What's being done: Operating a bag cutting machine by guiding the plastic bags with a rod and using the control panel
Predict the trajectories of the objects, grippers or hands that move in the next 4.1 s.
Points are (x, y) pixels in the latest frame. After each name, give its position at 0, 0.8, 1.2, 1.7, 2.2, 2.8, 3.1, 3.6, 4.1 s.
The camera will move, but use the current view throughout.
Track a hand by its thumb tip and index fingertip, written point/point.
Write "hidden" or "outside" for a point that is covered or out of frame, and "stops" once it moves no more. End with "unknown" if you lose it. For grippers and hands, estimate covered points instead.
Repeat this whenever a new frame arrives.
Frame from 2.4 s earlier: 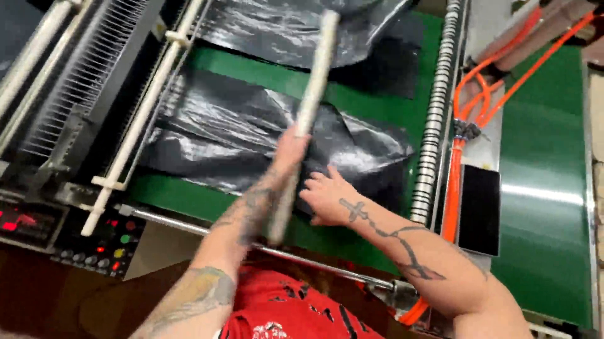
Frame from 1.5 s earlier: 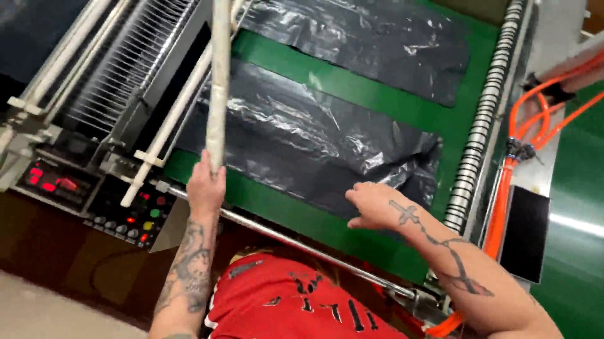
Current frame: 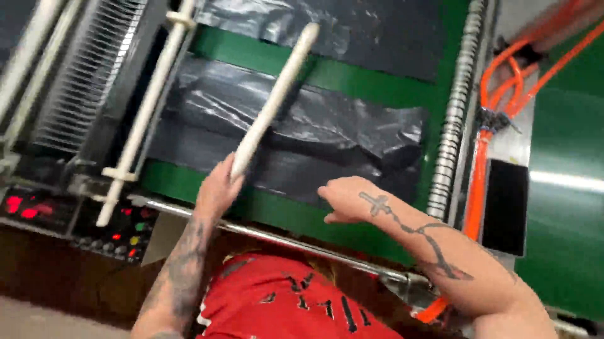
long white wrapped rod: (260, 127) (242, 89) (398, 132) (223, 113) (173, 95) (397, 116) (332, 126) (172, 117) (211, 90)
left hand: (242, 178)/(233, 154) (247, 106)/(233, 87) (396, 144)/(393, 131) (215, 167)/(201, 144) (184, 133)/(163, 116) (399, 126)/(395, 115) (336, 130)/(333, 117) (195, 183)/(171, 167) (218, 97)/(198, 82)
right hand: (328, 222)/(331, 200) (297, 216)/(296, 186) (327, 224)/(334, 209) (328, 219)/(343, 209) (310, 210)/(326, 195) (329, 239)/(334, 222) (336, 246)/(342, 232) (333, 236)/(346, 223) (331, 223)/(340, 210)

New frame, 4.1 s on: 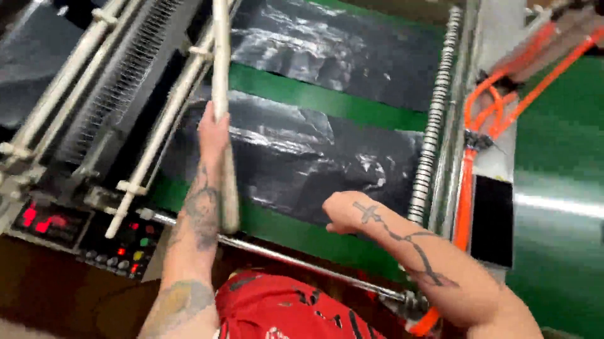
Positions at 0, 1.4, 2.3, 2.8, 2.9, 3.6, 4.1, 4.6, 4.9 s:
long white wrapped rod: (221, 108) (203, 133) (230, 104) (370, 145) (354, 145) (238, 147) (219, 137) (244, 110) (361, 151)
left hand: (227, 114)/(210, 101) (203, 198)/(191, 182) (236, 114)/(223, 100) (370, 150)/(368, 140) (352, 149)/(351, 140) (226, 207)/(214, 187) (217, 191)/(203, 173) (249, 124)/(236, 110) (362, 165)/(355, 149)
right hand: (328, 229)/(337, 217) (332, 217)/(336, 202) (284, 224)/(282, 197) (326, 241)/(330, 227) (326, 240)/(330, 226) (321, 229)/(325, 213) (321, 224)/(326, 209) (292, 216)/(291, 188) (324, 229)/(333, 216)

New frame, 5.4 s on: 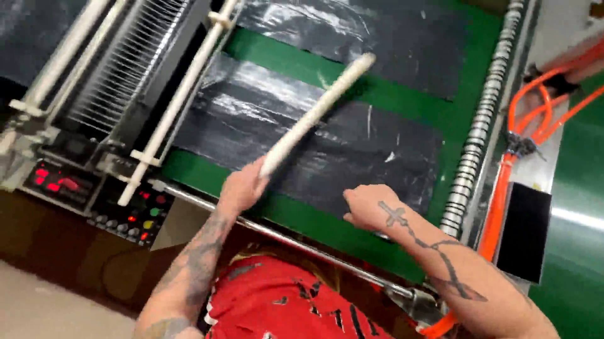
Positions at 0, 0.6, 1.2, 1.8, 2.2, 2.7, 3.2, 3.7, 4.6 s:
long white wrapped rod: (294, 137) (199, 98) (391, 125) (239, 110) (195, 102) (333, 112) (337, 138) (201, 115) (413, 147)
left hand: (267, 182)/(263, 157) (208, 142)/(189, 125) (392, 134)/(385, 124) (227, 174)/(215, 155) (209, 154)/(188, 138) (327, 122)/(320, 110) (334, 151)/(335, 135) (210, 161)/(190, 144) (410, 157)/(411, 146)
right hand: (347, 219)/(356, 204) (343, 217)/(347, 196) (347, 216)/(345, 209) (350, 212)/(352, 203) (338, 224)/(341, 207) (326, 220)/(329, 195) (343, 224)/(348, 211) (345, 223)/(349, 207) (337, 237)/(342, 220)

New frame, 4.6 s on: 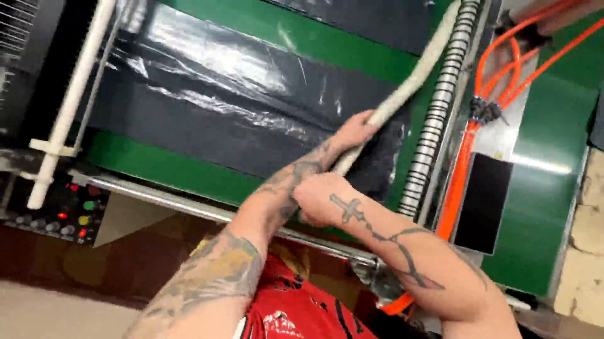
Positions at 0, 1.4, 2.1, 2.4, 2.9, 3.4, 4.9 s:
long white wrapped rod: (382, 113) (274, 66) (248, 109) (154, 91) (161, 56) (392, 104) (349, 97)
left hand: (380, 125)/(380, 111) (278, 88)/(265, 67) (241, 134)/(236, 111) (161, 158)/(139, 134) (173, 88)/(150, 60) (386, 123)/(381, 101) (348, 127)/(330, 103)
right hand: (305, 222)/(309, 202) (294, 213)/(289, 172) (308, 218)/(313, 192) (308, 214)/(313, 188) (285, 207)/(279, 171) (309, 219)/(314, 199) (309, 187)/(317, 176)

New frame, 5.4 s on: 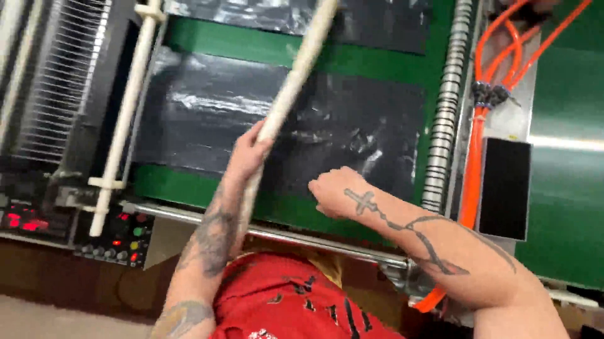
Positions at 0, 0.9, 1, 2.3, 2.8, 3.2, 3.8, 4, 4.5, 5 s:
long white wrapped rod: (274, 121) (204, 99) (255, 93) (154, 106) (321, 95) (391, 97) (244, 129) (206, 133) (111, 167) (21, 327)
left hand: (272, 141)/(267, 119) (216, 112)/(193, 93) (265, 104)/(245, 88) (183, 157)/(157, 141) (317, 116)/(317, 93) (386, 127)/(380, 98) (270, 153)/(251, 129) (245, 224)/(240, 191) outside outside
right hand: (321, 209)/(327, 196) (292, 209)/(287, 174) (292, 203)/(289, 170) (316, 212)/(321, 191) (307, 206)/(312, 197) (315, 195)/(322, 203) (293, 223)/(318, 190) (309, 205)/(307, 192) (258, 225)/(258, 208) (77, 324)/(84, 311)

